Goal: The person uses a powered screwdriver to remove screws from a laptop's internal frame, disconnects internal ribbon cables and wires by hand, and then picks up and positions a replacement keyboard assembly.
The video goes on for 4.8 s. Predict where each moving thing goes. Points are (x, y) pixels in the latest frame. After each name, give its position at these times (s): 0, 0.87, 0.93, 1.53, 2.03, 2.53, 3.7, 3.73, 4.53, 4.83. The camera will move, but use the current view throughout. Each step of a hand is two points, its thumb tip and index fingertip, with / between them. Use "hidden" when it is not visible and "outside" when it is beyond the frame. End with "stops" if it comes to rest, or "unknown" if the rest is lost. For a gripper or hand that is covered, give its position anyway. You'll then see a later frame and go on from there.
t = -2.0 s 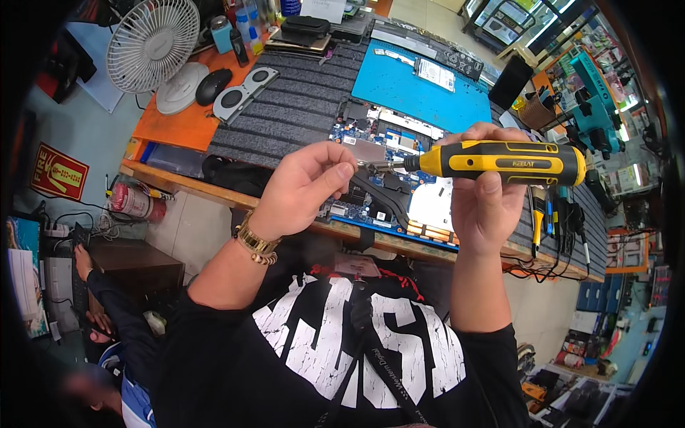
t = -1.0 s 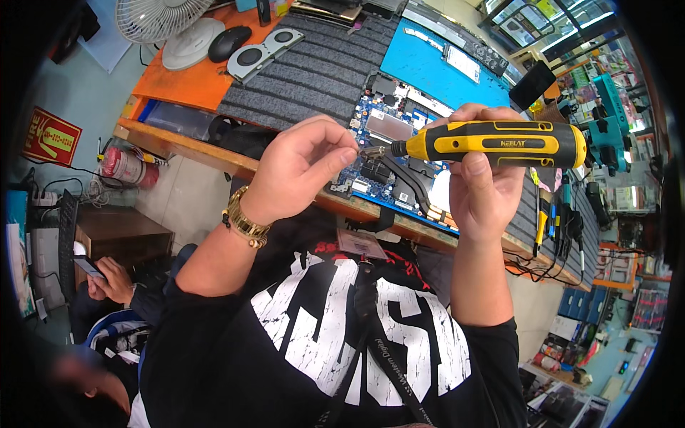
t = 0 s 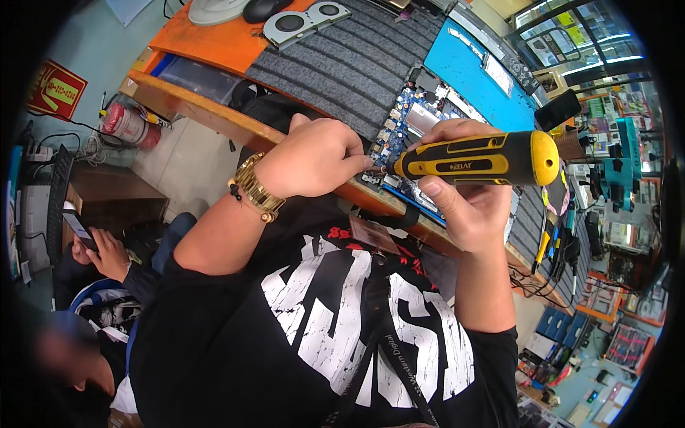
yellow and black electric screwdriver: (473, 159) (502, 153) (504, 153) (521, 147) (494, 165) (472, 160) (458, 174) (458, 175) (580, 143) (553, 149)
left hand: (363, 165)/(348, 164) (363, 168)/(366, 157) (369, 173)/(373, 158) (388, 160)/(392, 151) (361, 157)/(353, 156) (362, 168)/(350, 169) (359, 162)/(349, 160) (358, 162)/(348, 160) (347, 149)/(335, 147) (452, 123)/(442, 113)
right hand: (412, 186)/(442, 131) (475, 170)/(492, 125) (477, 170)/(495, 124) (512, 158)/(521, 109) (447, 196)/(482, 130) (423, 193)/(454, 129) (382, 202)/(402, 146) (381, 201)/(401, 146) (584, 147)/(572, 122) (563, 147)/(552, 139)

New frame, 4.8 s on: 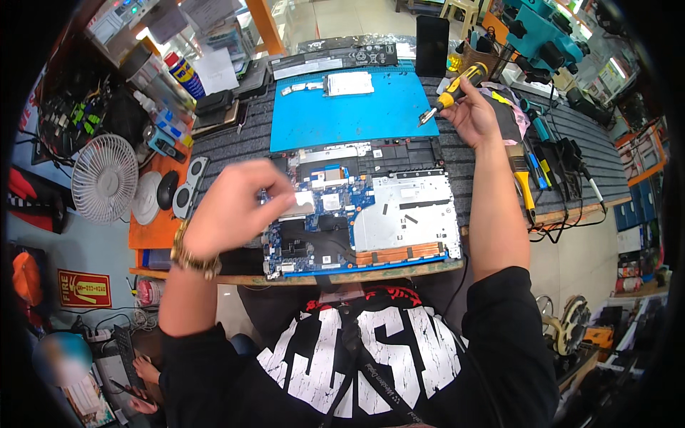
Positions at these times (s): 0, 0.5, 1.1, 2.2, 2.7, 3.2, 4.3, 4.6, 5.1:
yellow and black electric screwdriver: (458, 87) (454, 85) (456, 84) (392, 75) (392, 75) (393, 76) (381, 75) (339, 98) (322, 107)
left hand: (290, 199)/(284, 194) (375, 77)/(373, 75) (380, 75)/(376, 76) (306, 142)/(311, 142) (306, 139)/(312, 139) (313, 147)/(312, 140) (308, 151)/(302, 141) (295, 179)/(277, 157) (302, 183)/(280, 156)
right hand: (463, 75)/(449, 78) (455, 77)/(445, 80) (455, 76)/(447, 79) (372, 81)/(383, 54) (376, 80)/(385, 55) (377, 80)/(386, 56) (356, 87)/(367, 58) (315, 133)/(322, 95) (295, 152)/(305, 110)

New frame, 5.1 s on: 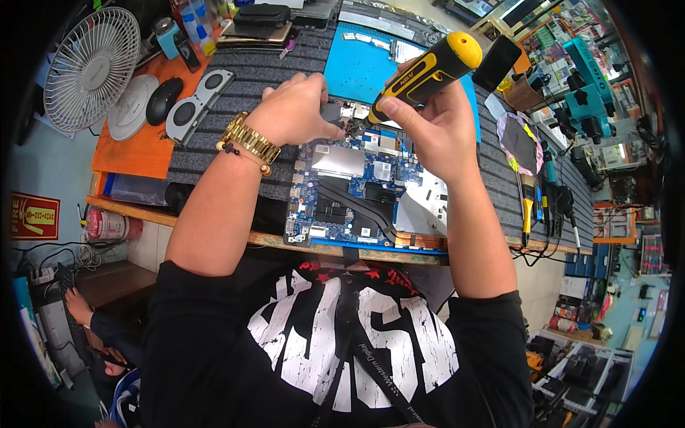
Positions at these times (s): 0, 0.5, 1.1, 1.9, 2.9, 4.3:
yellow and black electric screwdriver: (426, 75) (415, 73) (435, 70) (490, 72) (498, 73) (434, 83)
left hand: (336, 139)/(316, 101) (336, 138)/(316, 103) (332, 128)/(319, 103) (358, 99)/(357, 97) (359, 88)/(362, 88) (331, 143)/(321, 119)
right hand: (378, 105)/(398, 67) (366, 111)/(385, 68) (389, 101)/(406, 61) (476, 70)/(482, 41) (488, 70)/(496, 43) (389, 115)/(402, 74)

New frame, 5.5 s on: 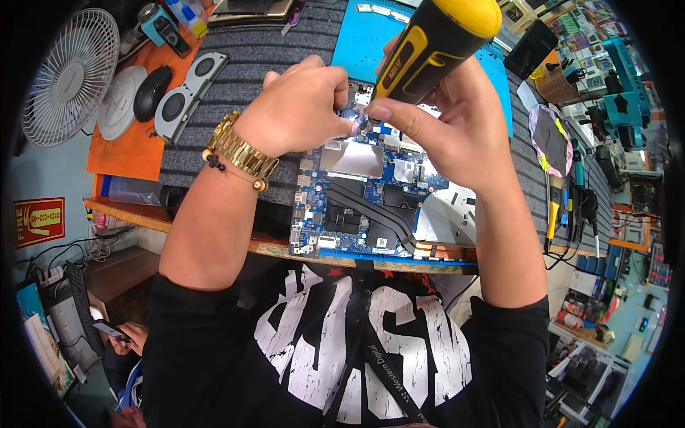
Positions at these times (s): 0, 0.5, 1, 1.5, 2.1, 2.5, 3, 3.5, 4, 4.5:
yellow and black electric screwdriver: (430, 45) (431, 47) (448, 46) (576, 129) (579, 170) (581, 174) (577, 187) (581, 191) (575, 193) (558, 192)
left hand: (344, 127)/(334, 102) (346, 127)/(332, 104) (343, 116)/(331, 96) (343, 107)/(347, 102) (342, 108)/(342, 100) (341, 110)/(342, 102) (359, 115)/(356, 111) (355, 109)/(351, 101) (327, 98)/(319, 93) (331, 113)/(327, 104)
right hand: (369, 117)/(385, 48) (372, 111)/(387, 45) (392, 104)/(404, 44) (562, 131)/(568, 100) (571, 168)/(576, 147) (574, 172)/(578, 153) (576, 184)/(578, 168) (581, 187)/(581, 172) (583, 192)/(574, 176) (566, 191)/(556, 175)

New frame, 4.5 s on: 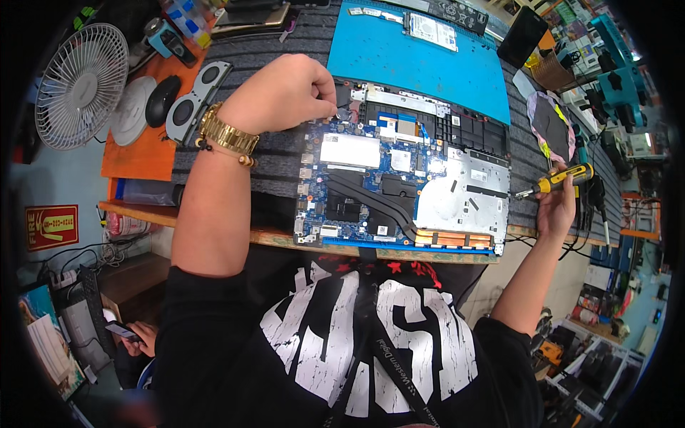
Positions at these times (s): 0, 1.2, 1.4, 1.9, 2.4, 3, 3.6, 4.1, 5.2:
yellow and black electric screwdriver: (563, 179) (561, 180) (561, 180) (562, 179) (562, 179) (562, 179) (561, 183) (557, 178) (571, 164)
left hand: (331, 112)/(326, 104) (337, 114)/(322, 108) (337, 118)/(321, 109) (333, 117)/(322, 106) (335, 113)/(326, 102) (337, 118)/(318, 107) (338, 119)/(316, 108) (339, 105)/(312, 96) (377, 64)/(361, 58)
right hand: (571, 177)/(559, 162) (571, 178)/(556, 161) (571, 178)/(557, 161) (571, 178)/(556, 161) (571, 180)/(556, 162) (571, 179)/(557, 163) (571, 180)/(556, 163) (563, 166)/(548, 155) (552, 167)/(563, 160)

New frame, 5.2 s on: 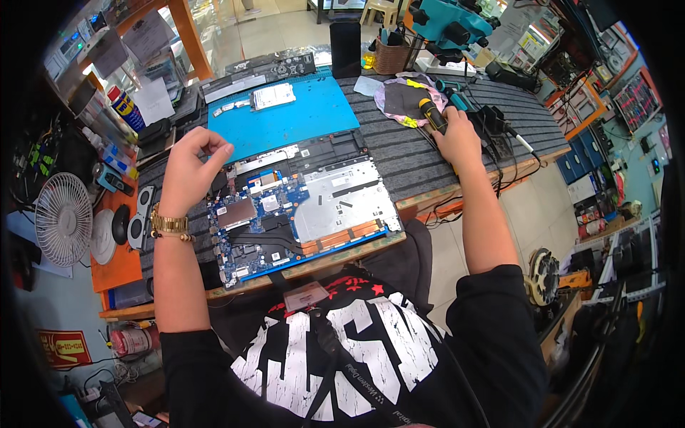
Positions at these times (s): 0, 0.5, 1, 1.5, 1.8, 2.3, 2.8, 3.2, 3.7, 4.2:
metal tweezers: hidden hidden hidden hidden hidden (282, 129) (283, 159) (282, 161) (295, 138) (348, 104)
left hand: (228, 149)/(219, 150) (229, 153)/(222, 157) (232, 158)/(224, 161) (235, 161)/(229, 162) (241, 164)/(237, 166) (265, 187)/(266, 172) (268, 189)/(266, 178) (266, 187)/(263, 180) stops
right hand: (434, 131)/(442, 119) (434, 139)/(443, 120) (448, 129)/(457, 117) (433, 147)/(439, 147) (436, 149)/(438, 149) (293, 131)/(290, 130) (296, 161)/(296, 155) (296, 163)/(297, 158) (299, 149)/(302, 146) (345, 110)/(363, 123)

